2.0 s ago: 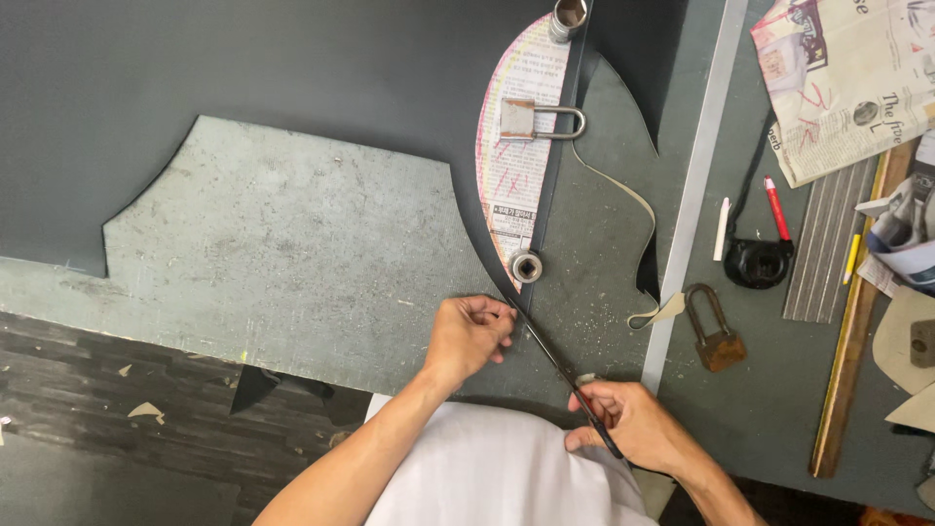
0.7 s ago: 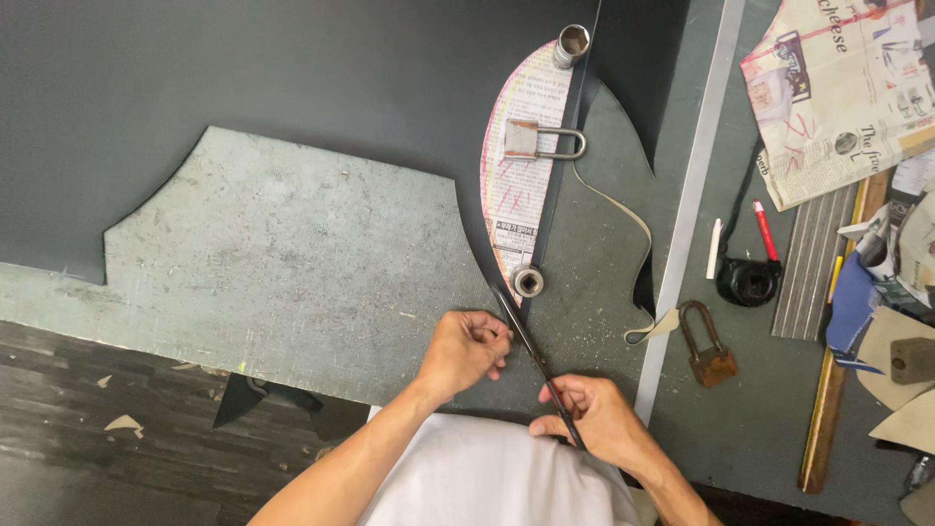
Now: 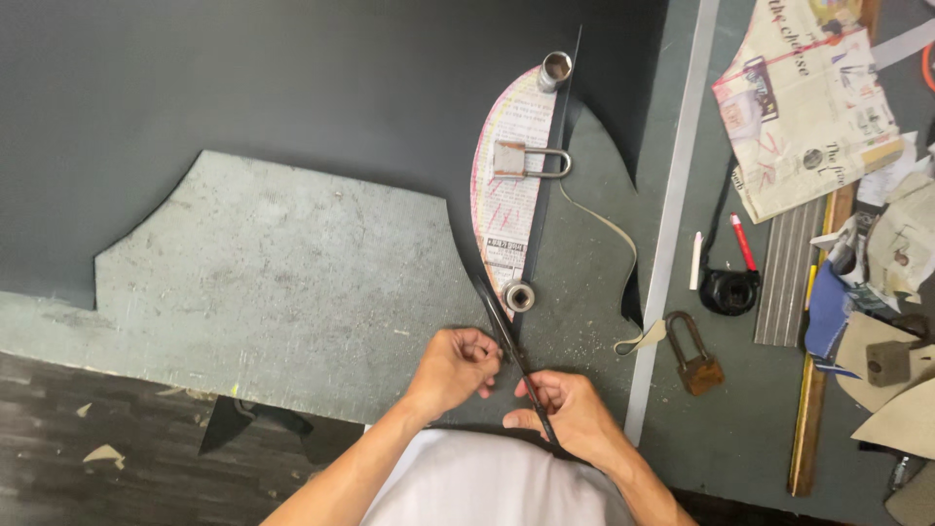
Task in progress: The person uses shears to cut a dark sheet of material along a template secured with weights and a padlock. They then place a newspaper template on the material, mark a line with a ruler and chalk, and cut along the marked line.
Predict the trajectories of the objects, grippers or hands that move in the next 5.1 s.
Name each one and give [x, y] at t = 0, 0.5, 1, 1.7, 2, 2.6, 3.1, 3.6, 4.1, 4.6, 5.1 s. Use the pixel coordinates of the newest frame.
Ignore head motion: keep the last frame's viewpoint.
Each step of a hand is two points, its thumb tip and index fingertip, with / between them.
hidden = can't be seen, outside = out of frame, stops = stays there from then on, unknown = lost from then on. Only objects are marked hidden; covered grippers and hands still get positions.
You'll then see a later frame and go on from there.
red and black handled shears: [522, 365] [524, 357] [518, 355] [516, 342] [514, 330] [500, 305] [498, 287] [495, 261] [464, 213] [447, 175] [440, 130]
large dark leather sheet: [292, 80] [328, 26] [290, 46] [286, 53] [296, 56] [295, 40] [292, 19] outside outside outside outside
left hand: [498, 361]/[497, 361] [486, 360]/[486, 358] [487, 363]/[486, 364] [484, 372]/[484, 373] [480, 372]/[478, 372] [458, 364]/[456, 365] [443, 359]/[441, 361] [430, 344]/[426, 347] [376, 305]/[371, 309] [334, 291]/[334, 294] [310, 279]/[305, 281]
right hand: [505, 423]/[517, 401] [507, 417]/[522, 399] [503, 412]/[517, 395] [496, 396]/[511, 379] [494, 387]/[510, 369] [474, 356]/[493, 346] [467, 333]/[485, 326] [459, 302]/[477, 297] [422, 245]/[439, 247] [401, 200]/[419, 205] [388, 151]/[405, 161]

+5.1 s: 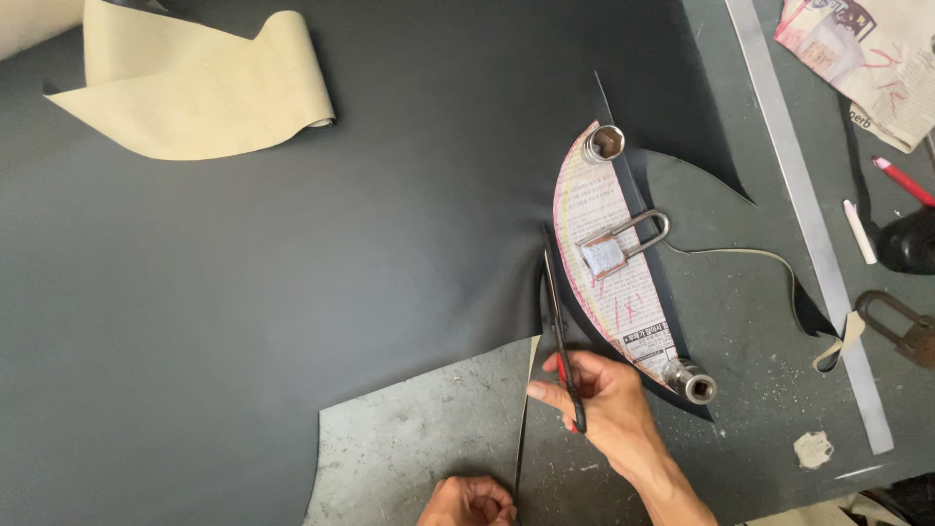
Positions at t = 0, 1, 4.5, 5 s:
red and black handled shears: [558, 327] [519, 278] [540, 140] [563, 131]
large dark leather sheet: [248, 270] [222, 271] hidden hidden
left hand: [511, 511]/[507, 516] [427, 491]/[428, 490] unknown
right hand: [534, 393]/[544, 376] [487, 326]/[496, 328] [513, 157]/[498, 181] [530, 147]/[510, 179]

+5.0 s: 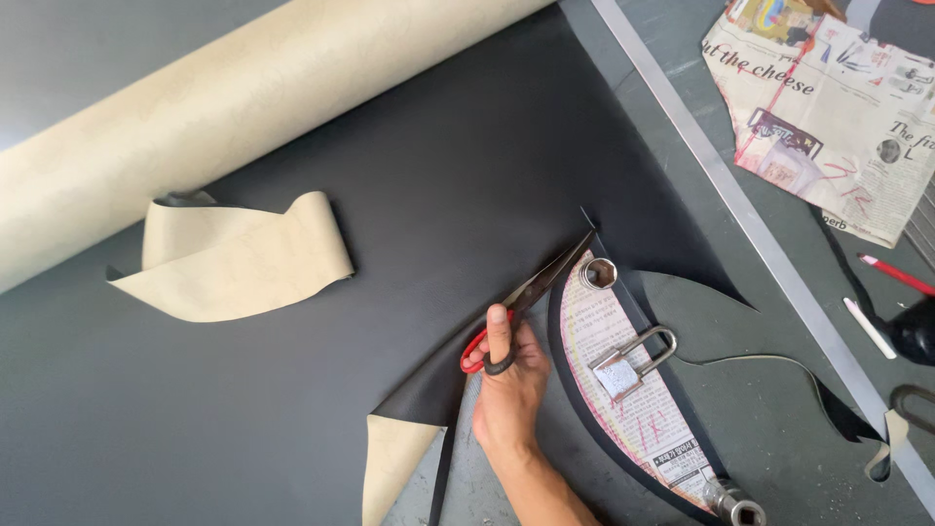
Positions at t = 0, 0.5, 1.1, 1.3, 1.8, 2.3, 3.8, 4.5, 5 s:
red and black handled shears: [520, 301] [559, 445] [789, 454] [799, 410] [855, 389] [881, 390] stops
curved newspaper template: [622, 392] [622, 392] [622, 392] [622, 392] [622, 392] [617, 382] [639, 416] [655, 456] [696, 487]
silver padlock: [628, 367] [628, 367] [628, 367] [628, 367] [628, 367] [641, 335] [759, 346] stops
chrome socket weight: [598, 275] [598, 275] [598, 275] [598, 275] [598, 275] [598, 275] [778, 453] [840, 471] [898, 488]
chrome socket weight: [736, 506] [736, 506] [736, 506] [736, 506] [736, 506] [736, 506] outside outside outside
curved dark leather piece: hidden [595, 425] [595, 425] [595, 425] [595, 425] [580, 399] [663, 401] [681, 438] [732, 478]
large dark leather sheet: hidden hidden [246, 460] [263, 484] [306, 508] stops
right hand: [498, 312]/[487, 338] [511, 490]/[507, 483] [774, 508]/[784, 474] [785, 464]/[815, 419] [824, 413]/[839, 342] [669, 390]/[663, 351] outside outside/[828, 519] outside

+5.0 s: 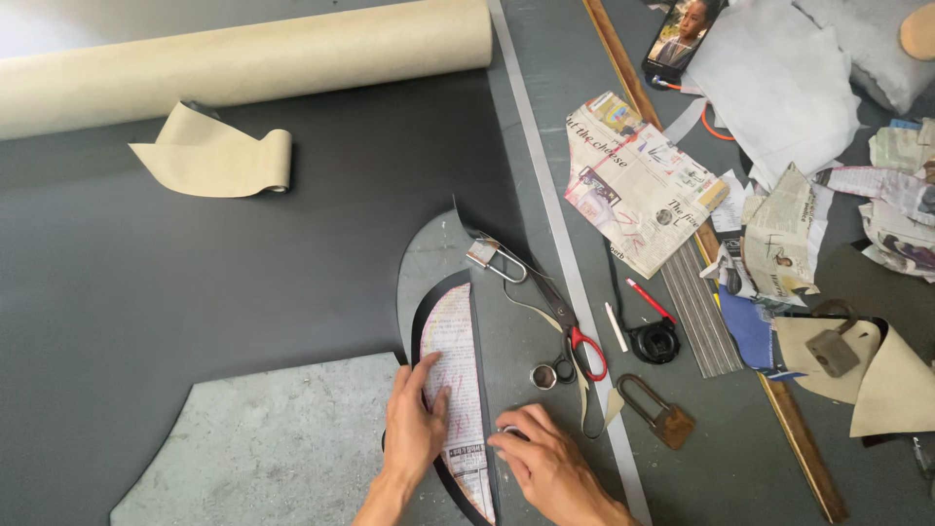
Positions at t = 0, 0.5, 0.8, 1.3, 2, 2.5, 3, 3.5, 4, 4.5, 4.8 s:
curved newspaper template: [454, 392] [436, 391] [414, 394] [389, 392] [382, 405] [382, 405] [382, 405] [382, 405] [385, 404] [402, 406] [462, 429]
chrome socket weight: [513, 435] [550, 451] stops
white chalk stick: [615, 327] [615, 327] [615, 309] [580, 316] [445, 462] [459, 485] [466, 484] [450, 419] [469, 411] [518, 434] [549, 450]
left hand: [444, 395]/[433, 357] [422, 396]/[406, 357] [396, 396]/[383, 366] [420, 444]/[399, 410] [486, 491]/[442, 417] [485, 494]/[440, 414] [481, 507]/[434, 414] [482, 514]/[434, 410] [478, 520]/[431, 411] [434, 493]/[414, 442] [485, 509]/[480, 456]
right hand: [503, 462]/[490, 441] [634, 342]/[639, 328] [616, 322]/[625, 309] [592, 321]/[595, 309] [484, 459]/[463, 442] [488, 472]/[474, 457] [490, 467]/[480, 457] [474, 426]/[469, 416] [486, 418]/[489, 419] [520, 493]/[499, 479] [527, 474]/[530, 433]

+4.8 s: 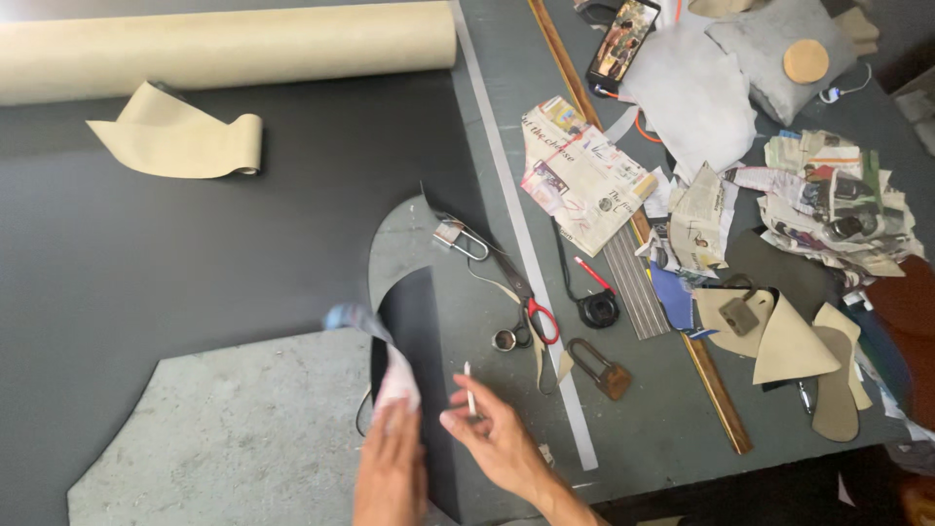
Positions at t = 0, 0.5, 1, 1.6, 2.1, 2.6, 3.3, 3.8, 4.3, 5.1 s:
curved newspaper template: [392, 380] [550, 333] [614, 279] [857, 134] [870, 185] [838, 209] hidden hidden hidden hidden
white chalk stick: [469, 390] [759, 232] [839, 181] [912, 190] [933, 204] [867, 200] [568, 256] [580, 243] hidden hidden
large newspaper template: [581, 175] [581, 175] [581, 175] [581, 175] [581, 175] [581, 175] [566, 177] [534, 164] [344, 240] outside
dark round metal weight: [846, 226] [846, 226] [863, 220] [882, 213] [896, 208] [829, 232] hidden hidden hidden hidden
left hand: [415, 455]/[410, 406] [564, 399]/[548, 358] [632, 318]/[609, 278] [847, 199]/[873, 146] [900, 260]/[894, 240] [648, 323]/[656, 301] outside outside outside outside
right hand: [453, 419]/[457, 384] [740, 238]/[744, 226] [803, 189]/[815, 175] [871, 224]/[895, 187] [897, 216]/[914, 194] [828, 216]/[843, 201] [564, 246]/[579, 223] [564, 236]/[570, 229] unknown

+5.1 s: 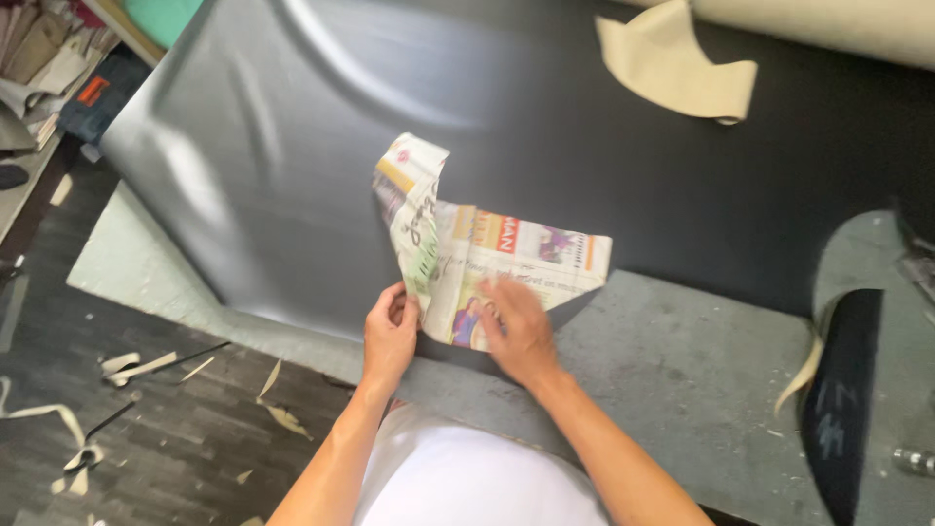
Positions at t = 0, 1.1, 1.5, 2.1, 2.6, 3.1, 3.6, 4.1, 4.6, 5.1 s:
white chalk stick: hidden [460, 259] [445, 253] [468, 260] [511, 266] [506, 268] [536, 250] [541, 254] stops
large newspaper template: [475, 263] [414, 250] [386, 241] [391, 249] [410, 270] [400, 273] [396, 261] stops
large dark leather sheet: [475, 124] [432, 142] [521, 109] stops
left hand: [412, 294]/[409, 279] [163, 229]/[126, 213] [259, 275]/[234, 246] [421, 294]/[413, 251] [376, 300]/[363, 257] [372, 308]/[356, 265] [380, 299]/[365, 253] [347, 280]/[333, 245] [332, 268]/[316, 234] [323, 274]/[316, 226]
right hand: [481, 311]/[485, 286] [448, 299]/[452, 264] [430, 294]/[437, 257] [445, 300]/[460, 259] [479, 309]/[501, 268] [474, 309]/[500, 269] [496, 292]/[530, 246] [499, 297]/[532, 251] [500, 291]/[533, 244] [501, 289]/[535, 245]

